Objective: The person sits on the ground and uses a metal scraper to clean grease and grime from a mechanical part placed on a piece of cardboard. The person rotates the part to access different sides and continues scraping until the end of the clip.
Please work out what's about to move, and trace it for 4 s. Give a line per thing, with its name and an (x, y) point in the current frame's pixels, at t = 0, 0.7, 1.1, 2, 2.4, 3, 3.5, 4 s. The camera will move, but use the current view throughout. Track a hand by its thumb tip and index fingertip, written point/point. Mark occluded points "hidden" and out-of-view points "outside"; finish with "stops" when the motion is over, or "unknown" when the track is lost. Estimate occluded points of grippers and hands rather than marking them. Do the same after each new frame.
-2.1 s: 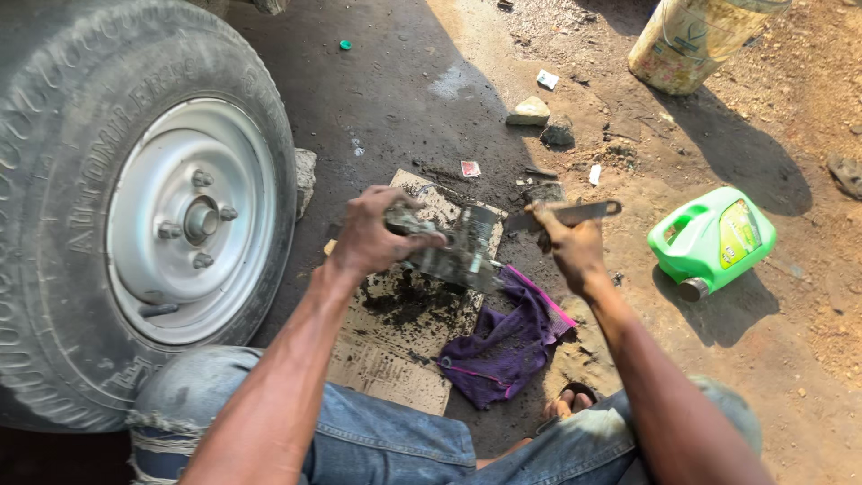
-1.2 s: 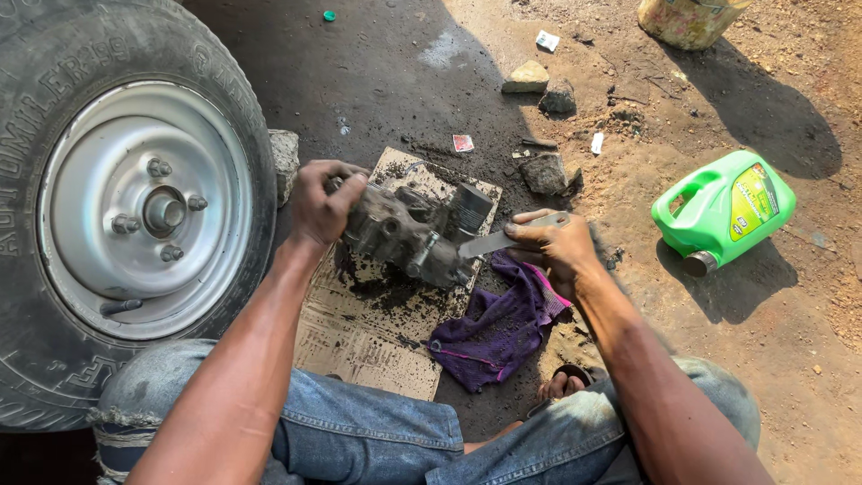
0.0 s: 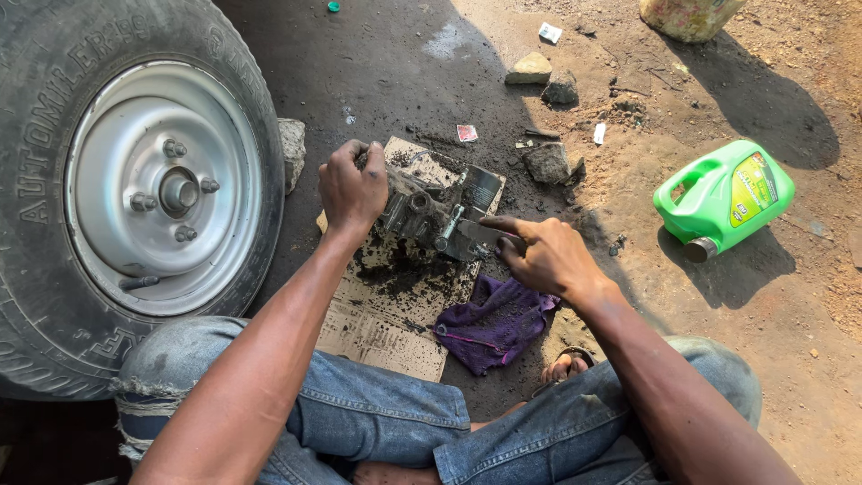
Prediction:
greasy metal engine part: (428, 212) (436, 209) (439, 200) (447, 186) stops
flat metal scraper blade: (490, 236) (495, 258) (500, 256) (515, 245) (518, 242) (505, 237) (501, 222) (499, 212)
left hand: (371, 147)/(376, 169) (376, 148)/(380, 174) (381, 135)/(385, 158) (398, 115)/(394, 136) (403, 110)/(401, 132) stops
right hand: (506, 243)/(487, 221) (492, 264)/(482, 247) (503, 264)/(490, 247) (522, 255)/(503, 235) (516, 248)/(504, 231) (507, 242)/(499, 229) (509, 230)/(494, 214) (500, 215)/(492, 203)

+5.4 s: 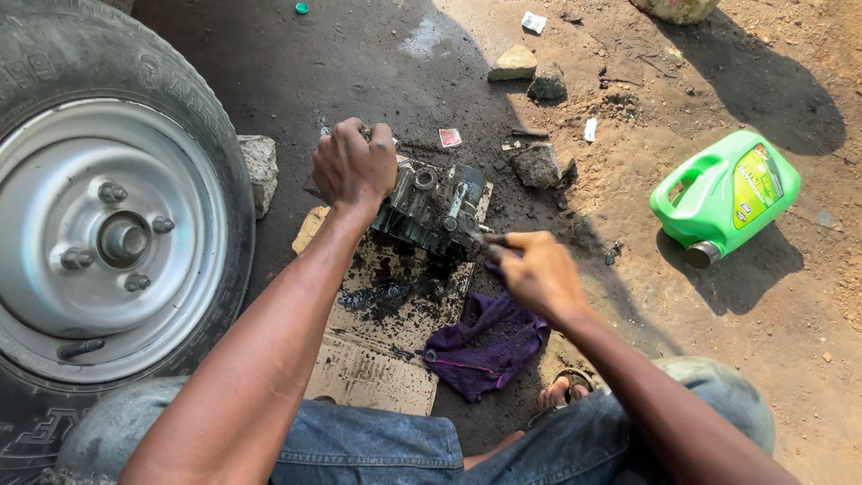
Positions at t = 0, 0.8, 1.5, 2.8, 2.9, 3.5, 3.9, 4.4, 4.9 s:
left hand: (369, 133)/(369, 157) (364, 128)/(362, 154) (356, 146)/(356, 169) (358, 154)/(358, 179) (357, 152)/(360, 176) (369, 134)/(368, 157) stops
right hand: (495, 247)/(487, 238) (506, 236)/(499, 228) (497, 239)/(492, 229) (481, 240)/(460, 230) (480, 240)/(465, 230) (485, 262)/(473, 246) (481, 261)/(473, 239) stops

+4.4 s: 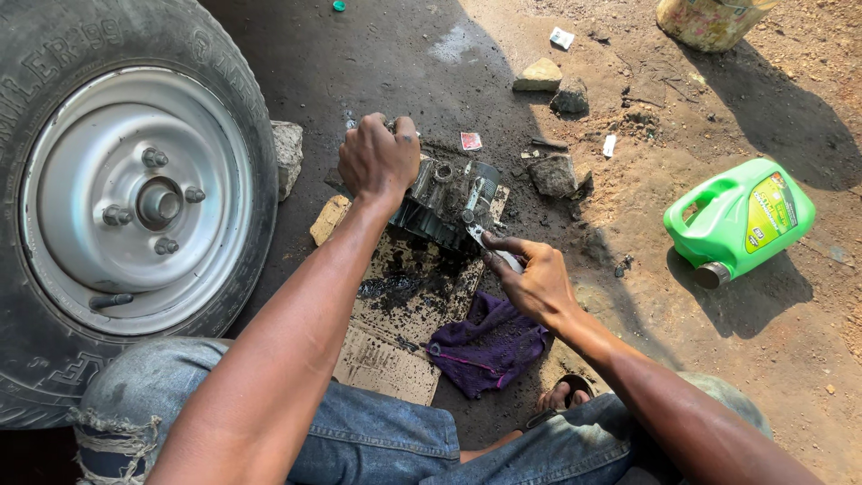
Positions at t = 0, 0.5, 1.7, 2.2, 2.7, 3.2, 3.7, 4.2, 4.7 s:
greasy metal engine part: (438, 197) (439, 198) (431, 246) stops
flat metal scraper blade: (496, 248) (497, 249) (490, 207) (496, 214) (495, 212) (504, 212) (491, 212) (494, 210) (501, 209)
left hand: (395, 126)/(392, 149) (396, 126)/(392, 150) (404, 181)/(408, 217) (407, 184)/(408, 221) (408, 183)/(408, 219) (409, 177)/(408, 194) (463, 237)/(437, 172) (461, 237)/(438, 188) (461, 234)/(437, 180)
right hand: (490, 258)/(489, 242) (494, 256)/(487, 238) (494, 218)/(489, 211) (492, 217)/(493, 213) (497, 217)/(496, 211) (509, 222)/(514, 218) (491, 214)/(496, 219) (501, 211)/(495, 216) (499, 213)/(498, 217)

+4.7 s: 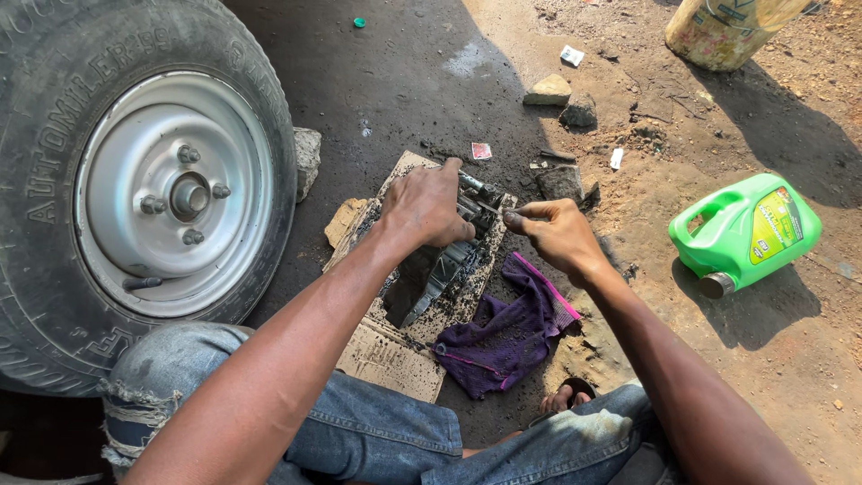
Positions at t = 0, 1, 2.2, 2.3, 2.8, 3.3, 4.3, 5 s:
greasy metal engine part: (442, 247) (437, 247) (442, 250) (442, 250) (440, 250) (440, 246) (440, 245) (464, 238)
flat metal scraper blade: (509, 214) (520, 224) (499, 210) (515, 218) (500, 216) (507, 205) (505, 195) (567, 166)
left hand: (470, 237)/(448, 184) (466, 239)/(437, 221) (468, 243)/(440, 208) (468, 245)/(437, 226) (454, 235)/(437, 218) (460, 233)/(433, 217) (458, 239)/(433, 219) (402, 233)/(456, 218)
right hand: (507, 218)/(505, 222) (522, 229)/(519, 219) (491, 212)/(498, 206) (520, 231)/(524, 222) (508, 231)/(504, 210) (528, 228)/(523, 214) (523, 213)/(514, 211) (580, 152)/(577, 152)

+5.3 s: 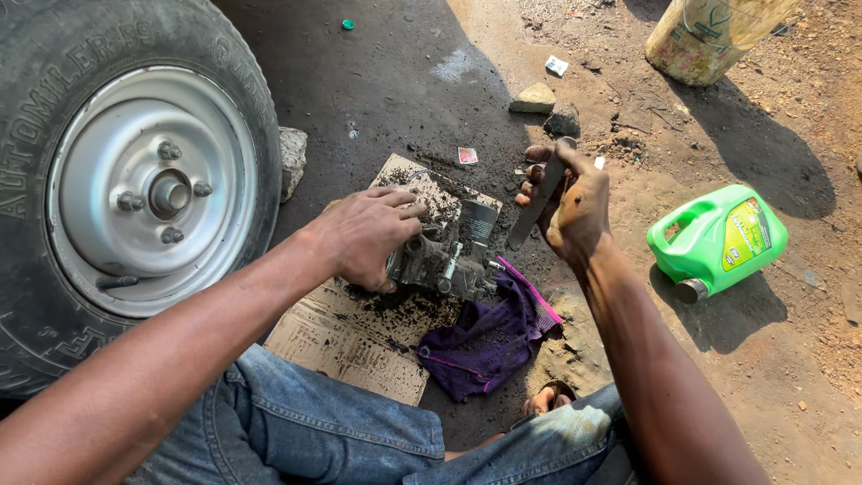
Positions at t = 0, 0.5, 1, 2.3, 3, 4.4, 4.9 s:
greasy metal engine part: (438, 252) (428, 255) (427, 254) (430, 250) (433, 249) (418, 270) (419, 258)
flat metal scraper blade: (540, 195) (463, 236) (465, 238) (483, 227) (467, 223) (432, 233) (458, 233)
left hand: (385, 290)/(410, 225) (397, 272)/(408, 244) (399, 267)/(403, 250) (412, 271)/(406, 244) (413, 272)/(414, 242) (386, 224)/(380, 208) (402, 196)/(397, 191)
right hand: (566, 139)/(532, 154) (507, 169)/(490, 210) (514, 167)/(497, 204) (575, 165)/(529, 194) (521, 168)/(484, 206) (442, 190)/(444, 226) (519, 170)/(508, 203)

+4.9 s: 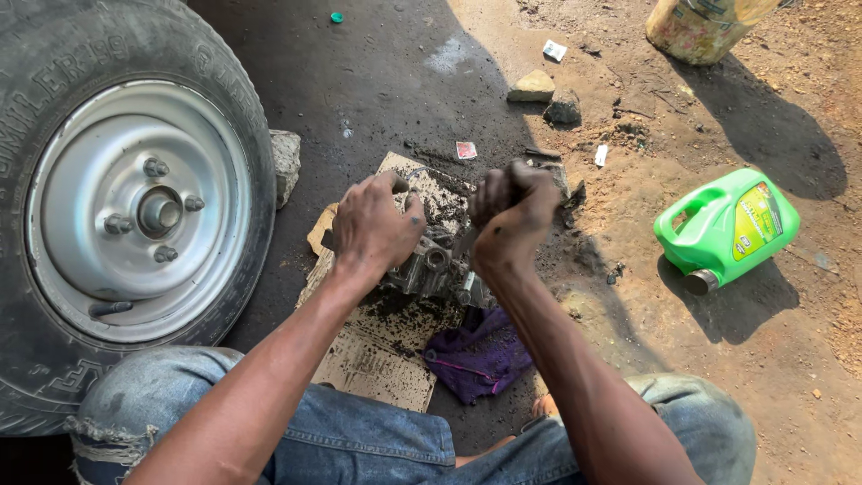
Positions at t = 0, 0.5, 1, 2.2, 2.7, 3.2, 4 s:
greasy metal engine part: (428, 263) (437, 251) (438, 234) stops
flat metal scraper blade: (469, 237) (483, 217) hidden hidden hidden hidden hidden
left hand: (408, 201)/(402, 196) (415, 188)/(409, 191) (419, 171)/(415, 169) (425, 162)/(423, 157) (428, 162)/(421, 164) (424, 160)/(418, 165) (420, 164)/(418, 169)
right hand: (529, 169)/(518, 204) (569, 149)/(548, 173) (550, 154)/(535, 178) (568, 143)/(545, 160) (547, 131)/(535, 160) (577, 148)/(555, 176) (518, 134)/(514, 171)

